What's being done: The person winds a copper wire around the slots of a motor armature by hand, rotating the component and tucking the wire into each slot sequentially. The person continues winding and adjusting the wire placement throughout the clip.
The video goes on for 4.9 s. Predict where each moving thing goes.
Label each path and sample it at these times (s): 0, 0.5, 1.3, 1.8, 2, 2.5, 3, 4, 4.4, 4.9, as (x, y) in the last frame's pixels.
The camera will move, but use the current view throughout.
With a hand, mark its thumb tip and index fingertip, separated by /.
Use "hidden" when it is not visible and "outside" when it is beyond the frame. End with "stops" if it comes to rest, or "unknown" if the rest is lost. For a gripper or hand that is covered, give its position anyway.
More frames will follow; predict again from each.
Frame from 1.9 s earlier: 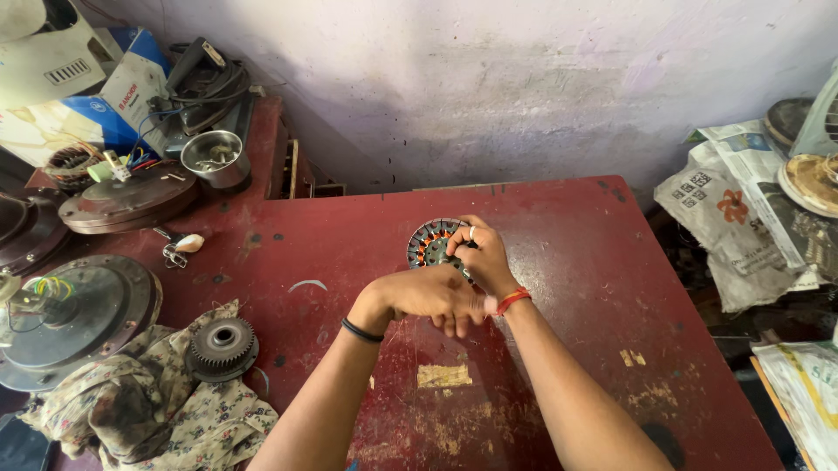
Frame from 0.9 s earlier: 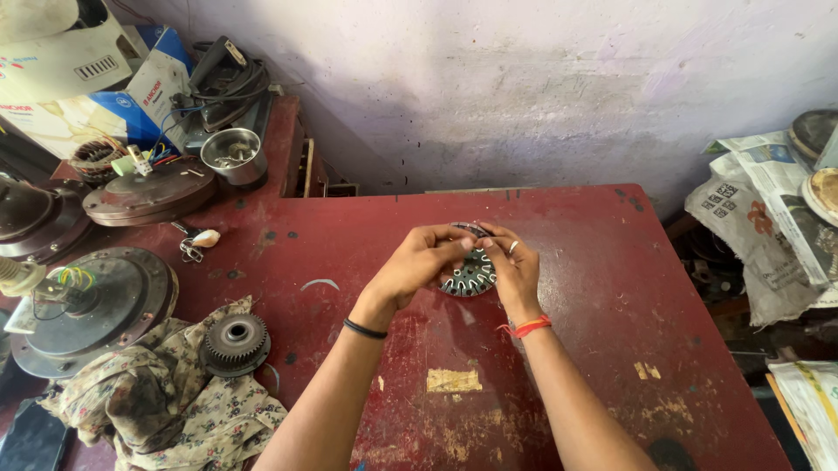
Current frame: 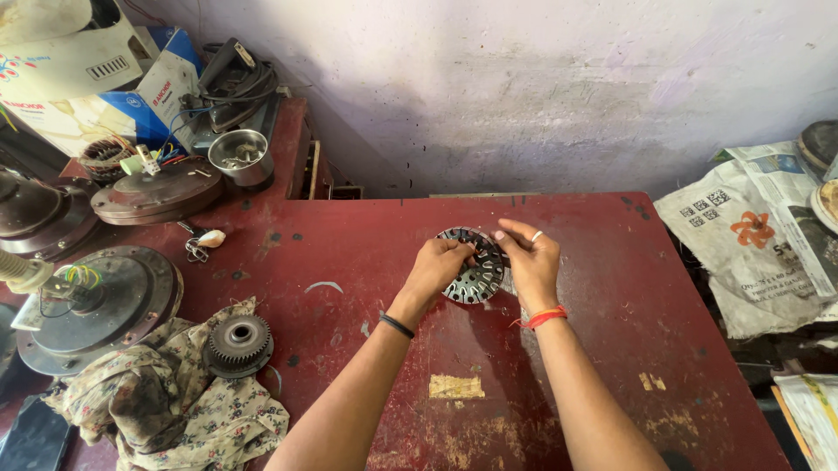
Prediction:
left hand: (470, 244)/(473, 262) (470, 255)/(469, 276) (452, 265)/(455, 287) (424, 278)/(439, 269) (417, 284)/(435, 278) (416, 291)/(435, 295) (403, 324)/(416, 326) (462, 231)/(461, 249) (464, 237)/(463, 260) (462, 245)/(463, 265)
right hand: (499, 234)/(501, 220) (506, 245)/(493, 239) (475, 241)/(477, 239) (470, 258)/(471, 247) (470, 257)/(471, 250) (466, 254)/(469, 252) (472, 254)/(481, 227) (498, 231)/(492, 231) stops

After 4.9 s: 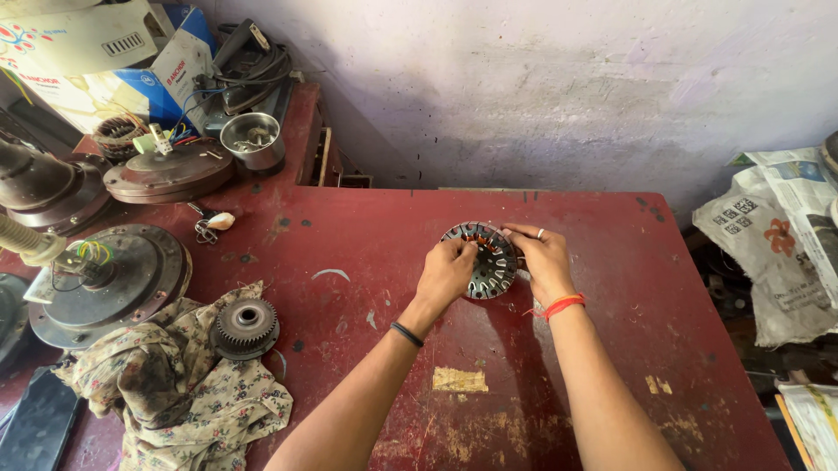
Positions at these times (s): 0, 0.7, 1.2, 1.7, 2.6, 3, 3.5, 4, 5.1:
round slotted motor armature: (478, 260) (473, 258) (464, 253) (468, 255) (464, 257) (468, 257) (471, 255) (472, 257) (461, 252)
left hand: (472, 241)/(472, 261) (446, 271)/(459, 262) (423, 280)/(435, 277) (433, 294)/(444, 292) (442, 324)/(449, 329) (451, 243)/(456, 253) (469, 233)/(472, 247) (473, 238)/(475, 250) (451, 264)/(462, 260)
right hand: (510, 234)/(503, 227) (504, 241)/(496, 235) (484, 245)/(486, 237) (479, 241)/(494, 231) (464, 257)/(466, 243) (478, 242)/(473, 234) (502, 222)/(502, 211) (498, 224)/(496, 216) (483, 239)/(483, 224)

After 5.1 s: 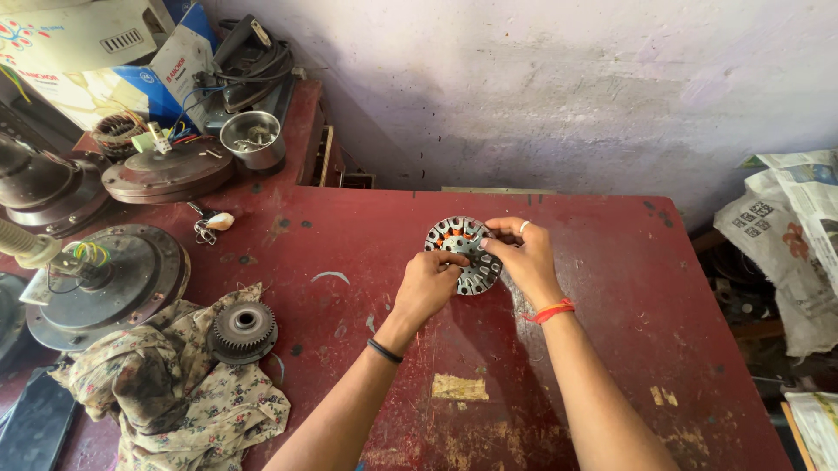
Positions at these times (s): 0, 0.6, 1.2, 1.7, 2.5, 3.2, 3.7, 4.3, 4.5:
left hand: (453, 268)/(464, 263) (436, 279)/(452, 276) (430, 374)/(437, 379) (421, 285)/(439, 299) (496, 310)/(475, 309) (470, 217)/(471, 227) (473, 223)/(477, 248) (478, 232)/(480, 248) (480, 236)/(479, 247)
right hand: (485, 242)/(486, 227) (488, 240)/(494, 228) (492, 241)/(496, 231) (487, 254)/(474, 234) (470, 270)/(467, 251) (487, 236)/(486, 227) (499, 226)/(499, 217) (507, 229)/(500, 232) (504, 235)/(496, 234)

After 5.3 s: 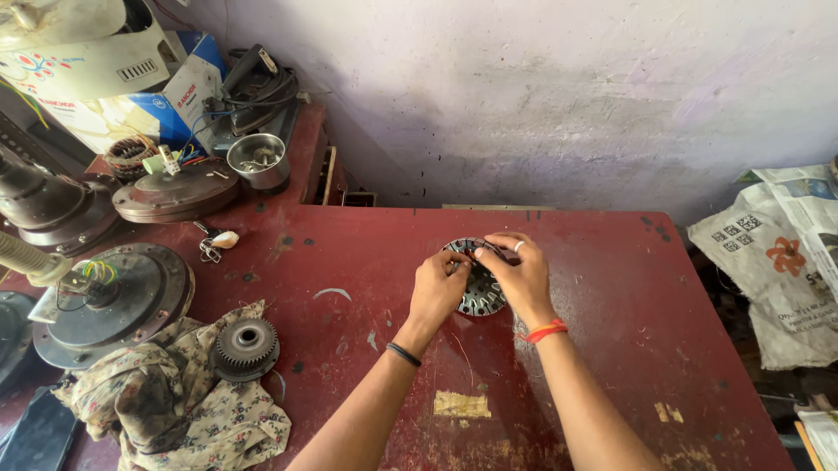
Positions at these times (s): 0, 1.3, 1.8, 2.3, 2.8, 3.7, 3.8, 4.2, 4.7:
round slotted motor armature: (474, 276) (471, 273) (465, 279) (457, 278) (447, 268) (447, 250) (448, 252) (447, 263) (445, 269)
thin copper wire: (462, 351) hidden hidden hidden (452, 269) (452, 269) (452, 269) (448, 278) (431, 291)
left hand: (465, 263)/(465, 263) (441, 287)/(454, 282) (442, 329)/(457, 325) (438, 253)/(446, 251) (422, 259)/(428, 233) (438, 234)/(445, 219) (438, 233)/(446, 218) (438, 244)/(447, 230) (451, 259)/(448, 244)
right hand: (483, 251)/(490, 239) (492, 256)/(486, 252) (483, 262)/(480, 256) (488, 273)/(488, 258) (479, 259)/(478, 242) (475, 239)/(476, 226) (474, 240)/(478, 226) (454, 250)/(452, 242) (455, 279)/(451, 274)

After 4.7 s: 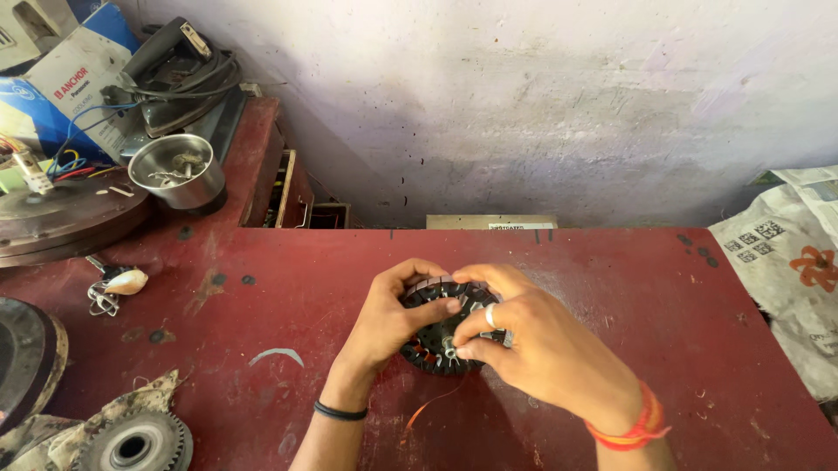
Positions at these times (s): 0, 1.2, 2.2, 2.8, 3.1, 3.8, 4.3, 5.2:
thin copper wire: (432, 400) (465, 411) (460, 429) (426, 387) (419, 393) hidden hidden hidden
left hand: (455, 308)/(448, 283) (474, 318)/(489, 271) (456, 278)/(445, 299) (472, 295)/(467, 272) (471, 308)/(464, 277) (468, 309)/(466, 280) (463, 300)/(466, 278) (448, 326)/(440, 325)
right hand: (466, 349)/(459, 342) (483, 262)/(494, 263) (445, 395)/(495, 395) outside outside outside (426, 470)/(413, 451) (474, 314)/(450, 295)

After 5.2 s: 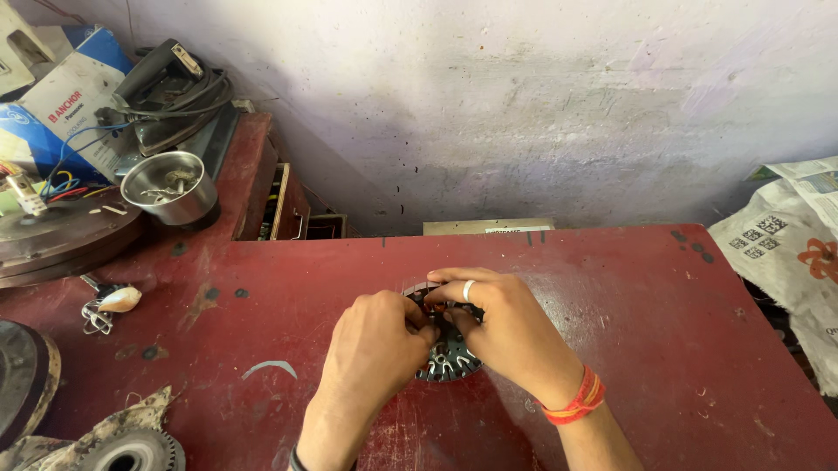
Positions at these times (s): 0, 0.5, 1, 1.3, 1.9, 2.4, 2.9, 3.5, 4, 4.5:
thin copper wire: hidden hidden (438, 279) (476, 279) hidden hidden hidden hidden hidden hidden
left hand: (433, 324)/(426, 324) (436, 299)/(444, 323) (430, 292)/(427, 333) (429, 293)/(427, 336) (435, 297)/(423, 335) (433, 295)/(423, 326) (437, 326)/(420, 352) (438, 321)/(417, 343) (408, 341)/(425, 337) (418, 407)/(436, 424)
right hand: (458, 311)/(434, 294) (442, 319)/(434, 304) (458, 285)/(457, 272) (461, 280)/(452, 268) (464, 261)/(448, 276) (455, 263)/(436, 282) (465, 268)/(449, 278) (445, 302)/(439, 280) (459, 289)/(452, 287) (453, 297)/(449, 287)

